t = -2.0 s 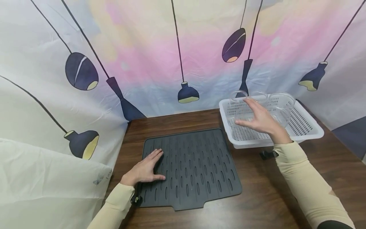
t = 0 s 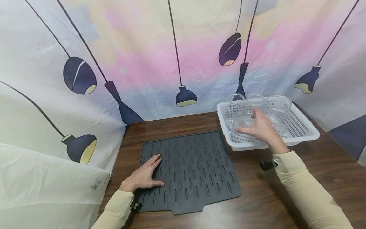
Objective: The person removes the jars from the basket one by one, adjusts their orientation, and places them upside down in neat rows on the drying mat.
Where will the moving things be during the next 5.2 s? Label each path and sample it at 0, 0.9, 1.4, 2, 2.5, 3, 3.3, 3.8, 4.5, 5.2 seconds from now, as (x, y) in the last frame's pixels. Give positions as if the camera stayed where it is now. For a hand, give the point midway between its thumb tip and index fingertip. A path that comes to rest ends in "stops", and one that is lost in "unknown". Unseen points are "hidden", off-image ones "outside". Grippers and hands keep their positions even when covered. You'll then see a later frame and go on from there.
clear plastic jar: (243, 122) (245, 123) (243, 119) (240, 115) (235, 113) (227, 111) (221, 111) (214, 113) (206, 117) (198, 122)
left hand: (158, 171) (158, 172) (158, 171) (161, 161) (165, 150) (168, 141) (171, 136) (176, 130) (181, 123) (184, 121)
right hand: (241, 118) (243, 124) (242, 118) (238, 111) (231, 109) (220, 108) (214, 110) (206, 112) (199, 116) (193, 123)

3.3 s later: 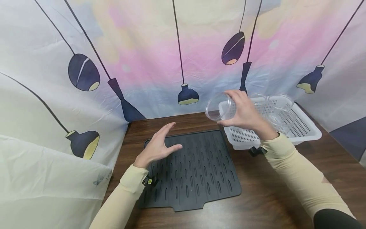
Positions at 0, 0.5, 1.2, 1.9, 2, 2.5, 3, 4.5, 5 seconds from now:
clear plastic jar: (223, 110) (216, 112) (208, 116) (201, 120) (200, 121) (198, 124) (198, 124) (199, 122) (200, 121)
left hand: (174, 134) (179, 128) (184, 121) (186, 119) (187, 119) (190, 121) (190, 122) (184, 121) (182, 120)
right hand: (216, 108) (209, 110) (201, 115) (195, 121) (194, 122) (191, 126) (191, 127) (211, 104) (215, 104)

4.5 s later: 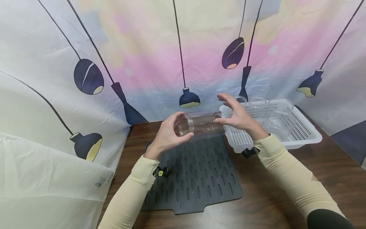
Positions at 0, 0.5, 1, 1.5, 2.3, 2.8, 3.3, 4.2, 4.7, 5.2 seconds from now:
clear plastic jar: (200, 125) (200, 123) (200, 122) (200, 121) (202, 121) (205, 116) (207, 114) (207, 118) (209, 124) (210, 129)
left hand: (185, 123) (183, 122) (182, 121) (181, 120) (181, 121) (174, 129) (169, 143) (166, 159) (166, 165) unknown
right hand: (212, 107) (216, 107) (215, 109) (214, 110) (213, 110) (216, 101) (216, 99) (207, 105) (204, 112) (201, 118)

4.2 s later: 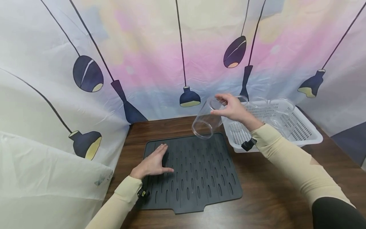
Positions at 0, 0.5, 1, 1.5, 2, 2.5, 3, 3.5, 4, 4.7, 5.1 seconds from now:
clear plastic jar: (208, 117) (210, 124) (210, 129) (211, 132) stops
right hand: (208, 104) (204, 112) (202, 117) (201, 121) (202, 123) (202, 123) (205, 115) (219, 104) (238, 99) (265, 102) (275, 106)

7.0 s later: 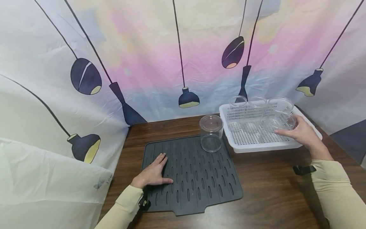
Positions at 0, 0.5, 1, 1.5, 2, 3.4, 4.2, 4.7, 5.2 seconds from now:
clear plastic jar: (280, 123) (281, 123) (283, 122) (285, 118) (283, 113) (268, 102) (252, 99) (239, 102) (232, 105)

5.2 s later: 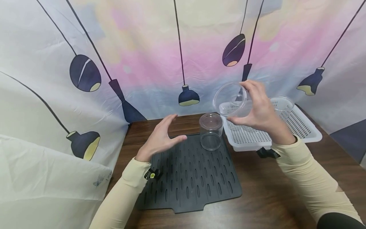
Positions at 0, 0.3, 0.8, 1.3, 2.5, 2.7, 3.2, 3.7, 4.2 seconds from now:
clear plastic jar: (233, 103) (229, 105) (222, 109) (215, 114) (204, 119) stops
left hand: (177, 125) (179, 122) (181, 118) (186, 117) (196, 115) (197, 116) stops

